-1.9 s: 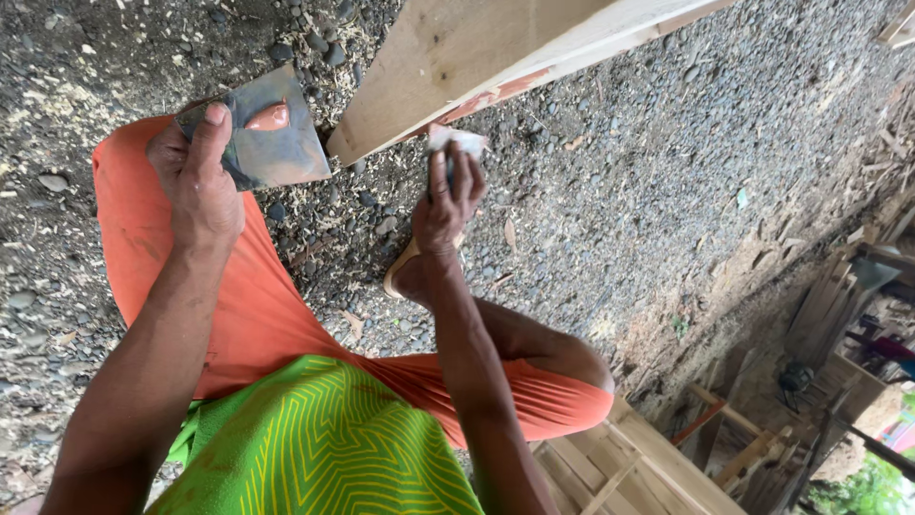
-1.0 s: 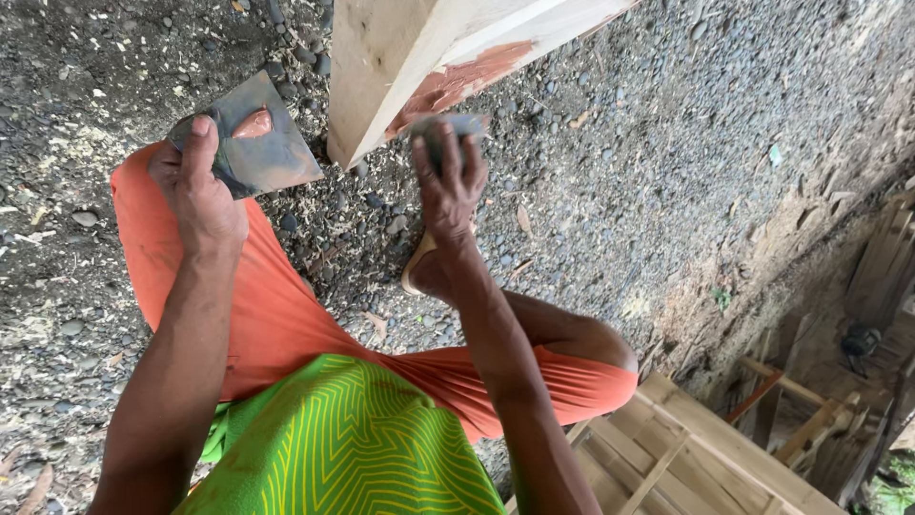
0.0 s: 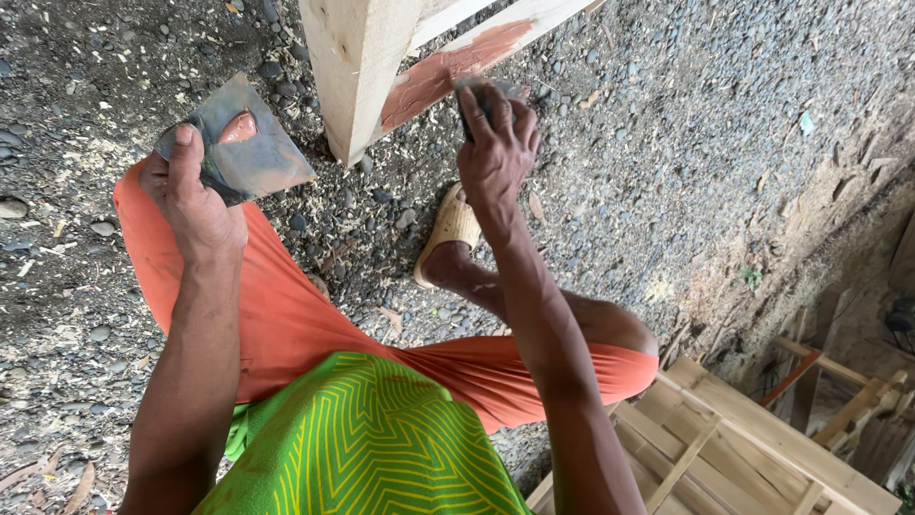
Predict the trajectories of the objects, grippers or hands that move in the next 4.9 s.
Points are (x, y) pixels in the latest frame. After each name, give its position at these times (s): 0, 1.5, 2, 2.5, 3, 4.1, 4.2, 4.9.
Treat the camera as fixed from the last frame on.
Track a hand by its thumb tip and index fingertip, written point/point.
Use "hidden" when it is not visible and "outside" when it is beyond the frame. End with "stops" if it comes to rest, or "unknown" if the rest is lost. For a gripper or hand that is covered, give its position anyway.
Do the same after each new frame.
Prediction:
metal putty scraper blade: (240, 142) (399, 231) (409, 212) (421, 226) (429, 224) hidden hidden hidden
metal putty scraper blade: (486, 104) (497, 244) (536, 262) (495, 262) (473, 262) (443, 104) (440, 101) (445, 123)
left hand: (181, 133)/(199, 153) (366, 211)/(391, 212) (369, 187)/(389, 202) (383, 196)/(400, 219) (404, 218)/(426, 210) (408, 204)/(383, 218) (402, 197)/(381, 211) (398, 180)/(372, 204)
right hand: (482, 117)/(469, 89) (510, 247)/(505, 224) (543, 279)/(560, 254) (500, 262)/(494, 239) (483, 257)/(491, 231) (459, 111)/(414, 104) (460, 124)/(418, 109) (460, 131)/(426, 123)

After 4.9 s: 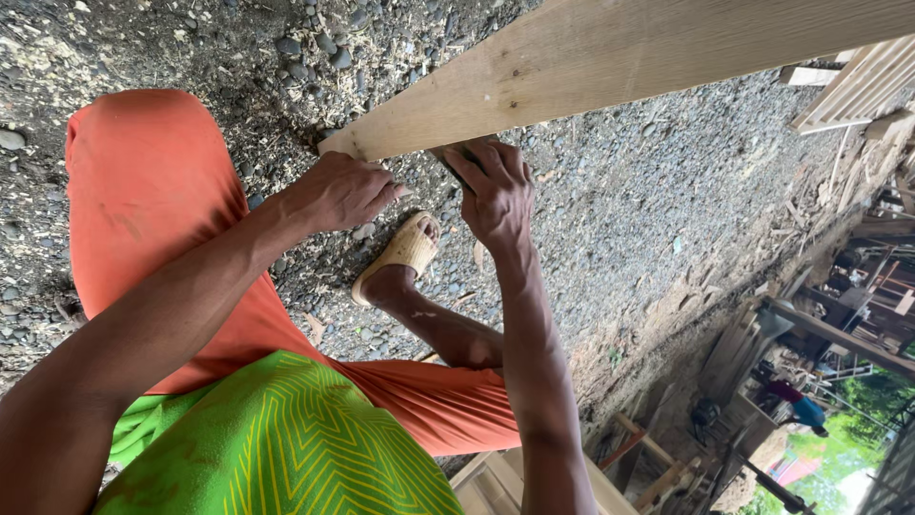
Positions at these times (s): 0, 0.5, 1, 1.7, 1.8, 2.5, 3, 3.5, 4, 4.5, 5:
metal putty scraper blade: hidden hidden hidden hidden hidden hidden (381, 216) (383, 232) (384, 248) (507, 249) (554, 290)
metal putty scraper blade: (465, 156) (467, 160) (510, 140) (418, 171) (425, 175) (511, 129) (519, 129) (439, 156) (490, 248) (551, 298) (583, 336)
left hand: (399, 193)/(364, 207) (399, 193)/(366, 207) (399, 187)/(366, 204) (395, 191)/(358, 206) (396, 189)/(358, 207) (395, 190)/(365, 204) (392, 202)/(356, 205) (393, 204)/(371, 205) (394, 203)/(390, 233) (499, 213)/(505, 226) (563, 262)/(557, 273)
right hand: (475, 167)/(448, 151) (468, 163)/(450, 149) (505, 143)/(498, 119) (418, 177)/(411, 154) (428, 182)/(418, 160) (488, 141)/(488, 120) (515, 128)/(513, 114) (446, 160)/(439, 147) (502, 269)/(500, 249) (524, 339)/(558, 313) (583, 384)/(594, 318)

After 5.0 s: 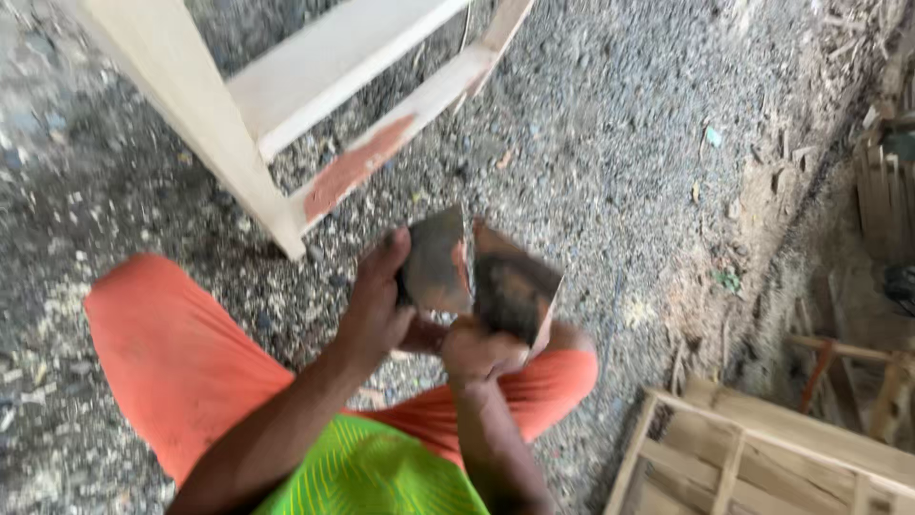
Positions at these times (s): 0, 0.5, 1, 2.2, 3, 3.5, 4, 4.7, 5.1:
metal putty scraper blade: (435, 262) (398, 239) (384, 280) (331, 197) (214, 109) (211, 111) (192, 111) (170, 93) (174, 105)
metal putty scraper blade: (512, 286) (459, 290) (443, 310) (409, 219) outside outside outside outside outside
left hand: (411, 236)/(439, 247) (365, 209)/(407, 209) (368, 235)/(403, 244) (323, 226)/(344, 186) (60, 71)/(173, 51) (62, 74)/(178, 64) (17, 78)/(159, 61) outside/(104, 26) outside/(118, 28)
right hand: (534, 329)/(517, 265) (485, 356)/(483, 296) (461, 274)/(461, 271) (426, 218)/(435, 207) unknown

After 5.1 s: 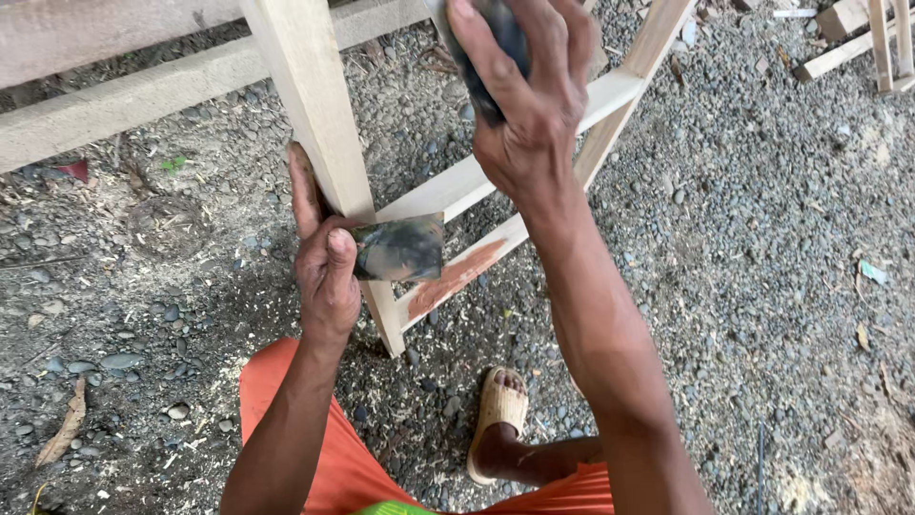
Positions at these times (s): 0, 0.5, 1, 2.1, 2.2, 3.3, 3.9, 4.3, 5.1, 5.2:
metal putty scraper blade: (399, 248) (402, 258) (409, 277) (477, 249) (453, 245) (402, 190) (403, 187) (426, 201) (436, 199) (435, 193)
metal putty scraper blade: (486, 43) (436, 87) (505, 215) (537, 289) (596, 279) outside outside (642, 2) (572, 17) (567, 19)
left hand: (332, 234)/(379, 212) (348, 232)/(387, 233) (329, 279)/(383, 266) (461, 271)/(465, 243) (439, 247)/(439, 225) (397, 198)/(377, 200) (409, 193)/(387, 197) (432, 198)/(416, 203) (437, 199)/(423, 205) (441, 199)/(426, 203)
right hand: (479, 37)/outside (427, 107)/(408, 56) (505, 233)/(504, 191) (546, 300)/(549, 271) (605, 279)/(614, 258) outside outside (625, 26)/outside (561, 54)/(565, 26) (557, 59)/(554, 25)

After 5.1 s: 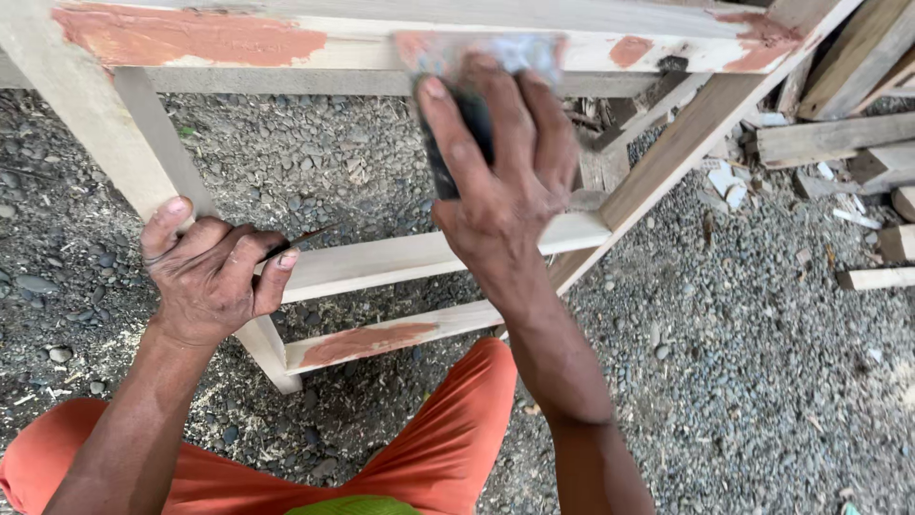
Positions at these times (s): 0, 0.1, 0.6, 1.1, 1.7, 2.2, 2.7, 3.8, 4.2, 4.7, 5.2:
metal putty scraper blade: (292, 243) (294, 237) (293, 238) hidden hidden (349, 246) (414, 296) hidden hidden hidden hidden
metal putty scraper blade: (466, 97) (460, 98) (422, 118) (470, 142) (691, 346) (564, 349) (460, 327) hidden hidden outside (786, 137)
left hand: (290, 244)/(274, 244) (296, 246)/(279, 244) (303, 240)/(281, 251) (327, 225)/(302, 217) (432, 220)/(432, 226) (356, 252)/(365, 238) (378, 252)/(410, 255) unknown
right hand: (460, 136)/(436, 105) (454, 140)/(422, 101) (416, 155)/(387, 115) (480, 176)/(468, 134) (713, 361)/(707, 333) (577, 379)/(606, 351) (447, 348)/(449, 326) unknown

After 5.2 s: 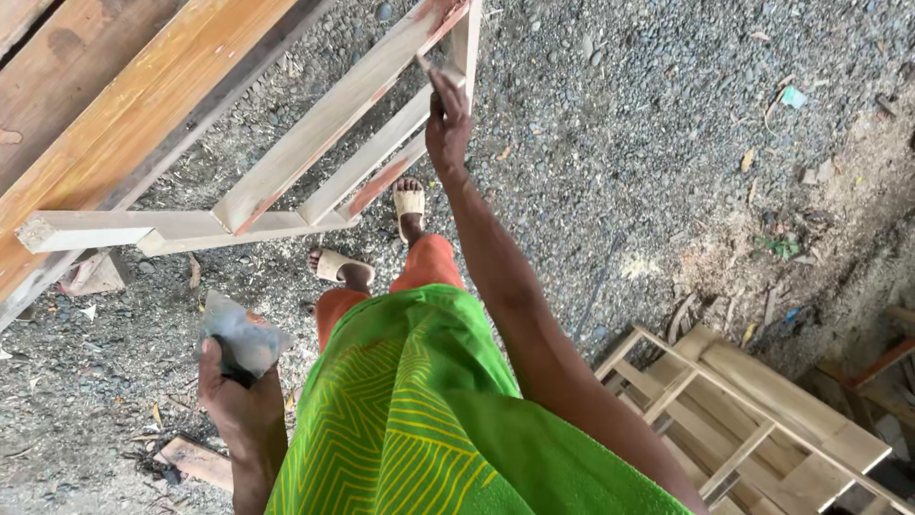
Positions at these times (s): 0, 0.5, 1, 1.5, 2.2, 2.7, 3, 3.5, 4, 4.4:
metal putty scraper blade: (242, 338) (335, 197) (337, 134) (390, 141) (60, 103) (85, 84) (65, 96) (77, 91) (74, 96) (78, 89)
metal putty scraper blade: (433, 79) (405, 163) (447, 198) (432, 175) (408, 83) (394, 91) (402, 116) (401, 94) (406, 117) (397, 103)
left hand: (202, 346)/(228, 322) (311, 189)/(318, 179) (306, 132)/(315, 125) (389, 144)/(397, 135) outside (7, 106)/(39, 97) outside/(7, 101) outside/(18, 97) outside/(18, 97) outside/(15, 84)
right hand: (438, 98)/(435, 77) (409, 179)/(411, 152) (451, 205)/(454, 179) (440, 174)/(443, 160) (403, 87)/(401, 74) (383, 107)/(391, 83) (406, 118)/(404, 100) (389, 106)/(406, 76) (401, 130)/(412, 100) (394, 122)/(403, 92)

